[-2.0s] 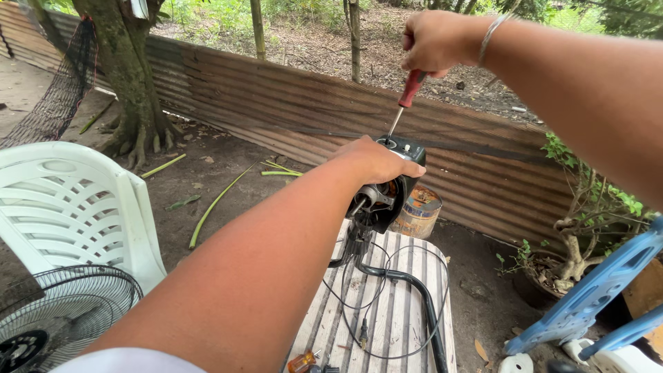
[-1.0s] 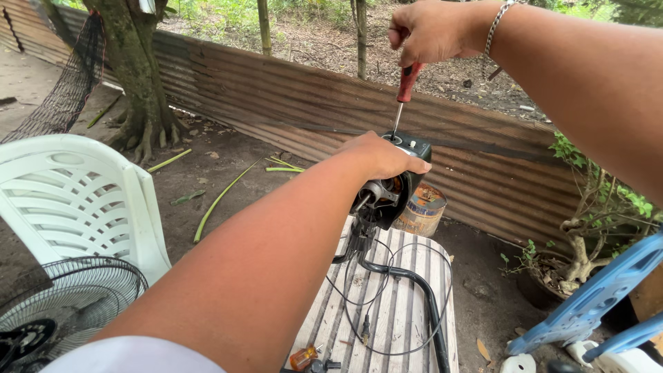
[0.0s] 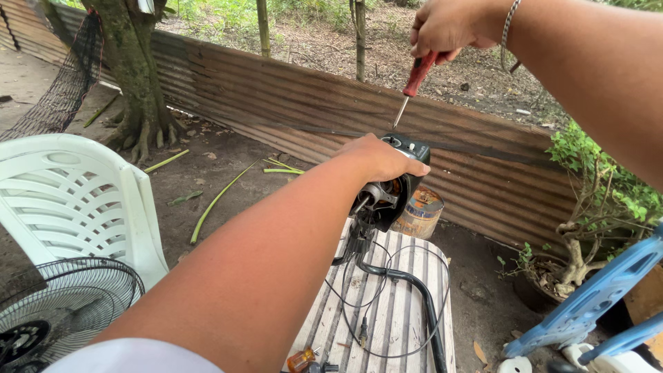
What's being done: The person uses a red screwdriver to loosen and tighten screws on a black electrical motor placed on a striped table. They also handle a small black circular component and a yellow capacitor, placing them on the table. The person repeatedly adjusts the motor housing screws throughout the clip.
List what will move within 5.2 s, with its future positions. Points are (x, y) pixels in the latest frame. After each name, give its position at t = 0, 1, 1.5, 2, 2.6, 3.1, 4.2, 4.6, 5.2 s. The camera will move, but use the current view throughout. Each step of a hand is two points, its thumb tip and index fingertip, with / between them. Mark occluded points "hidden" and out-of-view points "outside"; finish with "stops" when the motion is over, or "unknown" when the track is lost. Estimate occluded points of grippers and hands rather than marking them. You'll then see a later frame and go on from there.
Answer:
red-handled screwdriver: (415, 79) (412, 85) (415, 89) (418, 87) (415, 87) (417, 88) (418, 91) (421, 95) (412, 91)
right hand: (412, 49)/(416, 48) (402, 59)/(429, 68) (411, 71)/(409, 61) (410, 63)/(424, 72) (406, 63)/(409, 64) (404, 56)/(422, 72) (408, 67)/(430, 65) (409, 64)/(441, 76) (396, 68)/(409, 68)

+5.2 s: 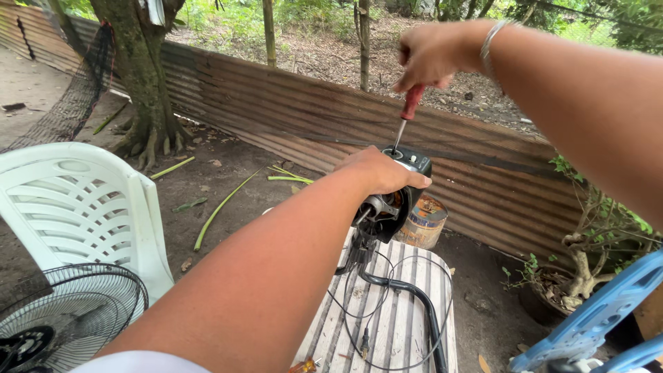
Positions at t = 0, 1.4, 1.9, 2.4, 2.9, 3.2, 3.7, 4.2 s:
left hand: (427, 186)/(381, 172) (425, 187)/(376, 170) (410, 140)/(390, 142) (404, 132)/(398, 132) (402, 138)/(397, 138) stops
right hand: (396, 81)/(409, 81) (398, 73)/(419, 84) (401, 67)/(417, 83) (402, 76)/(413, 78) (400, 66)/(420, 71) (409, 72)/(418, 71) (405, 67)/(413, 72) (411, 59)/(420, 69)

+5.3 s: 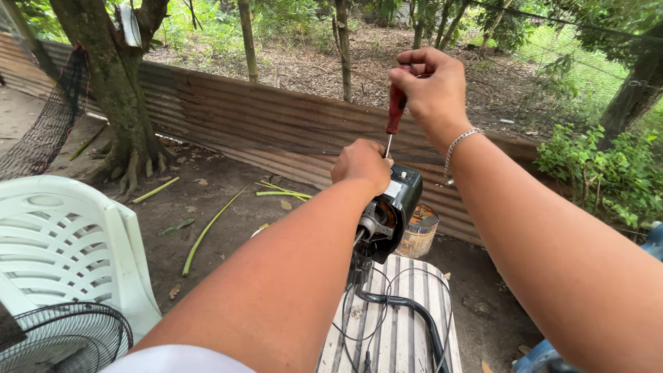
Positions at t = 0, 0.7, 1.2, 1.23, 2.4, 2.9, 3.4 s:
right hand: (396, 71)/(398, 63) (395, 68)/(400, 60) (418, 61)/(408, 62) (419, 61)/(408, 63) (406, 44)/(393, 59) (398, 65)/(404, 65) (396, 72)/(401, 69)

